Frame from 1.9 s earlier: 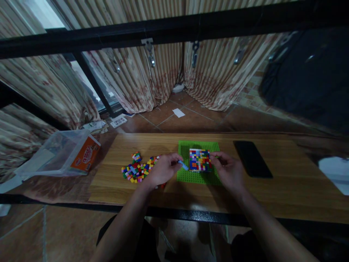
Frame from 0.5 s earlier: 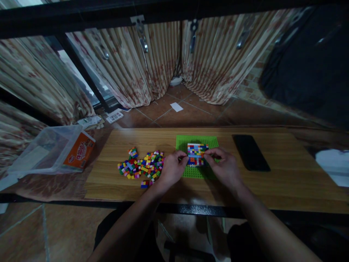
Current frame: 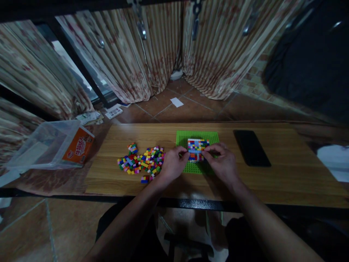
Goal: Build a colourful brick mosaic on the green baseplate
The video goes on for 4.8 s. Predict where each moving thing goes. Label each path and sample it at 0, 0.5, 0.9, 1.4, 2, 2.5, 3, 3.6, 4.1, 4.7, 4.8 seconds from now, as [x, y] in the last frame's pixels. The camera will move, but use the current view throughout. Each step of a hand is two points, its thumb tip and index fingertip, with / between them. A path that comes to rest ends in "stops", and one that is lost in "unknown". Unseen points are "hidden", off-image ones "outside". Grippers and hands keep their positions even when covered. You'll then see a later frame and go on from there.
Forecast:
long light blue brick: [195, 151] [197, 152] [196, 152] [197, 153] [206, 153] [205, 154] [203, 155] stops
left hand: [188, 154]/[189, 155] [190, 155]/[191, 155] [190, 154]/[190, 153] [191, 154]/[191, 153] [200, 154]/[198, 155] [199, 153]/[197, 158] [184, 149]/[186, 146] [161, 136]/[164, 135] [150, 132]/[155, 132] [138, 130]/[144, 130] [142, 132]/[148, 133]
right hand: [204, 151]/[204, 152] [209, 149]/[206, 148] [214, 146]/[211, 147] [213, 147]/[211, 147] [209, 151]/[209, 148] [207, 152]/[209, 149] [220, 143]/[221, 145] [182, 180]/[179, 181] [172, 186]/[168, 187] [155, 179]/[157, 179] [158, 175]/[161, 176]

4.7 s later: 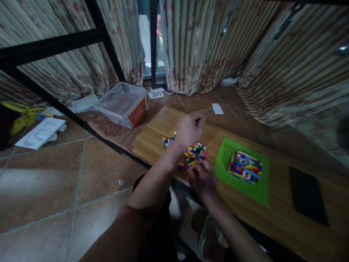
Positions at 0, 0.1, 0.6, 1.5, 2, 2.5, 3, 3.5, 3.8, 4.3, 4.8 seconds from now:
small white brick: [192, 167] [194, 167] [243, 161] [269, 165] [258, 169] [253, 168] [259, 171] [257, 170] [256, 170] hidden hidden
small pink brick: hidden hidden hidden hidden hidden hidden hidden hidden hidden [247, 166] [270, 169]
left hand: [203, 119]/[206, 122] [205, 123]/[208, 125] [245, 160]/[238, 165] [244, 154]/[235, 156] [245, 157]/[237, 160] [244, 158]/[237, 161] [242, 159]/[237, 162] [241, 159]/[237, 163] [242, 161]/[237, 165] [254, 168]/[246, 171] [243, 163]/[240, 166]
right hand: [191, 169]/[191, 170] [197, 167]/[197, 168] [241, 162]/[238, 160] [273, 167]/[264, 165] [260, 171]/[253, 171] [257, 170]/[252, 169] [260, 170]/[258, 170] [257, 170]/[256, 171] [256, 170]/[257, 171] [249, 170]/[244, 166] [268, 170]/[264, 169]

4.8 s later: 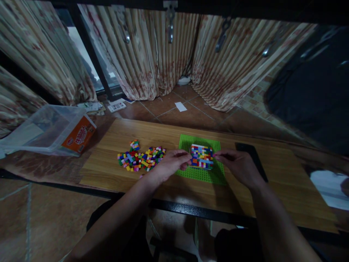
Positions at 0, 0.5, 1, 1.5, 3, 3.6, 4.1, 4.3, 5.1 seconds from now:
small pink brick: [216, 154] [211, 159] [210, 159] [211, 158] hidden hidden hidden hidden hidden
small pink brick: hidden hidden hidden hidden hidden hidden [195, 160] [196, 161] [216, 154]
left hand: [193, 157]/[192, 162] [192, 158]/[192, 162] [193, 158]/[192, 163] [192, 160]/[192, 162] [163, 157]/[168, 157] [166, 154]/[168, 155] [198, 158]/[194, 163] [198, 158]/[194, 165] [195, 159]/[192, 164]
right hand: [214, 157]/[214, 156] [211, 160]/[210, 161] [209, 160]/[209, 161] [212, 160]/[212, 156] [214, 153]/[216, 153] [215, 152]/[216, 153] [193, 166]/[193, 161] [194, 164]/[193, 163] [215, 158]/[212, 157]

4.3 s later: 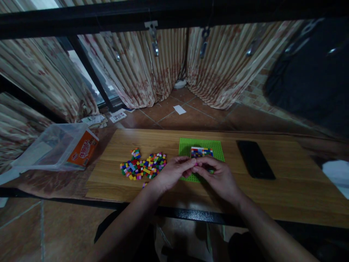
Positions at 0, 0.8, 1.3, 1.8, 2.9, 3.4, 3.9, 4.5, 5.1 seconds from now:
small pink brick: [196, 164] [216, 155] [212, 159] [213, 158] hidden hidden hidden hidden hidden
small yellow brick: hidden hidden hidden hidden hidden hidden hidden [183, 157] [193, 163]
left hand: [197, 161]/[195, 169] [195, 162]/[193, 168] [193, 165]/[193, 168] [192, 165]/[192, 169] [195, 169]/[198, 168] [156, 153]/[159, 152] [163, 157]/[165, 159] [184, 160]/[186, 159] [196, 168]/[196, 162]
right hand: [194, 168]/[193, 167] [216, 159]/[213, 158] [215, 162]/[211, 163] [214, 162]/[212, 157] [212, 162]/[215, 157] [215, 158]/[215, 156] [215, 158]/[215, 156] [209, 158]/[207, 157] [197, 170]/[191, 165]

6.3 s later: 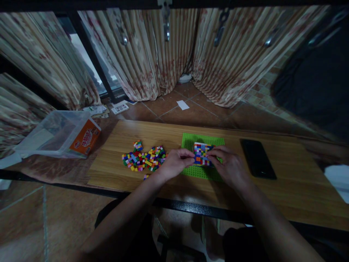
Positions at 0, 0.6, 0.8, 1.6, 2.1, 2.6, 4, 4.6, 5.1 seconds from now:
left hand: [195, 162]/[196, 159] [194, 157]/[196, 159] [194, 157]/[197, 160] [196, 159]/[198, 161] [198, 159]/[197, 155] [198, 157]/[198, 153] [201, 168]/[208, 162] [201, 170]/[210, 164] [203, 165]/[204, 158]

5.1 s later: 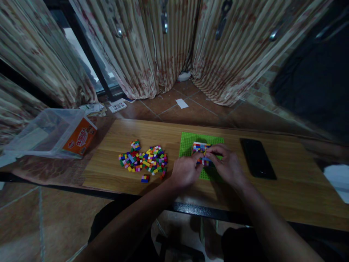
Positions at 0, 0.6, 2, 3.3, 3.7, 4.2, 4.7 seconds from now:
small black brick: hidden hidden hidden hidden hidden [159, 156] [181, 154]
left hand: [202, 165]/[203, 158] [203, 165]/[203, 158] [204, 167]/[203, 157] [163, 146]/[166, 143] [159, 159]/[165, 157] [156, 158]/[162, 157] [180, 156]/[183, 154]
right hand: [207, 153]/[206, 154] [206, 155]/[205, 156] [207, 153]/[207, 155] [212, 151]/[211, 151] [211, 154]/[209, 154] [209, 154]/[208, 155] [201, 158]/[199, 156]

